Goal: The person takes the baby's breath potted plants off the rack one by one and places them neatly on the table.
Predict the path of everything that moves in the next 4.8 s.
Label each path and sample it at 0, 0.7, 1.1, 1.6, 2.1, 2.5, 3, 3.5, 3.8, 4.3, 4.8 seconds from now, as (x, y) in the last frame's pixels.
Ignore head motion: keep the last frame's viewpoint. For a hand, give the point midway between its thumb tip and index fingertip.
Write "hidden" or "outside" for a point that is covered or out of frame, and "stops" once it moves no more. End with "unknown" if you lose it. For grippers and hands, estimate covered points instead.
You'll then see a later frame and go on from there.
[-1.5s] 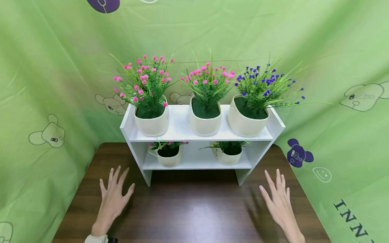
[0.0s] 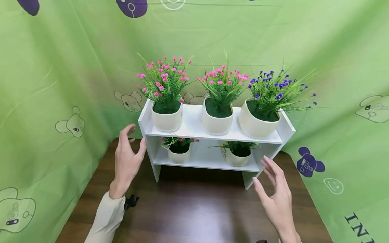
purple baby's breath in white pot: (263, 108) (263, 108) (263, 108) (263, 108) (263, 108) (266, 110) (279, 124) (269, 162) (247, 176) (213, 190) (191, 194)
left hand: (150, 132) (152, 121) stops
right hand: (271, 169) (252, 150) (262, 139) (277, 128) (277, 119) (276, 121) (283, 138) (270, 169) (249, 185) (219, 201) (198, 208)

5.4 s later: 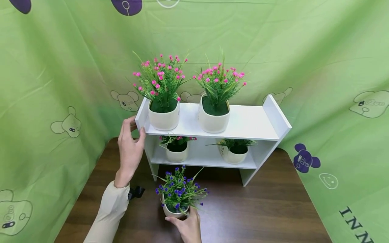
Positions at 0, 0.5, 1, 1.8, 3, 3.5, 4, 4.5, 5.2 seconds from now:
purple baby's breath in white pot: (177, 196) (166, 200) (161, 201) stops
right hand: (185, 210) (174, 211) (170, 211) (166, 208) (197, 188) (214, 166) (235, 137) (235, 117) (231, 113)

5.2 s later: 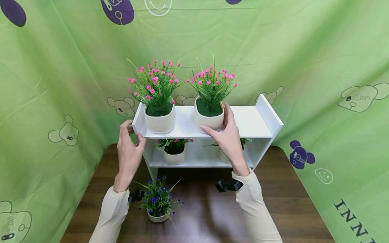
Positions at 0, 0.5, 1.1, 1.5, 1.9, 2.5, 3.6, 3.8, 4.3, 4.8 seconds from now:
pink baby's breath in white pot: (210, 103) (210, 103) (219, 106) (224, 118) (227, 135) (222, 165) (197, 194) (195, 196) (191, 201) (190, 202)
right hand: (225, 114) (222, 114) (231, 117) (237, 130) (239, 146) (231, 175) (209, 203) (207, 205) (205, 207) (204, 209)

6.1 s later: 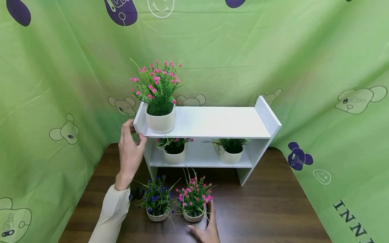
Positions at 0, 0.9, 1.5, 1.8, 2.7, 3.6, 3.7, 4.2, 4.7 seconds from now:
pink baby's breath in white pot: (160, 103) (160, 103) (160, 103) (160, 103) (160, 103) (161, 103) (162, 103) (170, 104) (189, 107)
right hand: (211, 210) (220, 177) (208, 145) (200, 136) (181, 116) (178, 112) (179, 112) (185, 114) (203, 119)

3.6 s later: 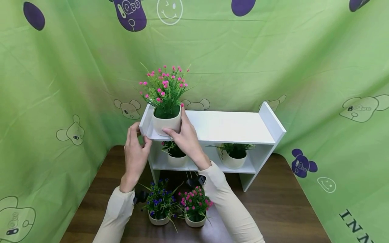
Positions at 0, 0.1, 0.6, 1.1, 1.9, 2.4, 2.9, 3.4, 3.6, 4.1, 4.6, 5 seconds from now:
pink baby's breath in white pot: (167, 107) (167, 106) (176, 108) (194, 111) (227, 140) (240, 159) (246, 180) (243, 195) (238, 199) (233, 201) (235, 204) (240, 206)
right hand: (183, 116) (184, 115) (190, 118) (208, 123) (238, 154) (249, 174) (257, 193) (255, 206) (250, 207) (247, 210) (249, 213) (253, 215)

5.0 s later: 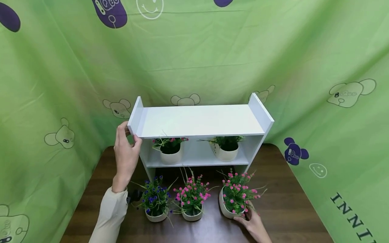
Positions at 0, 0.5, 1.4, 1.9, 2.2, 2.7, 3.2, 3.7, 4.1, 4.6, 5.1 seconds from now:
pink baby's breath in white pot: (171, 148) (171, 148) (171, 148) (171, 148) (171, 148) (171, 148) (171, 148) (171, 149) (171, 149) (174, 156) (179, 163)
right hand: (248, 206) (247, 206) (256, 191) (235, 175) (220, 166) (197, 154) (189, 147) (187, 147) (186, 147) (188, 155) (197, 163)

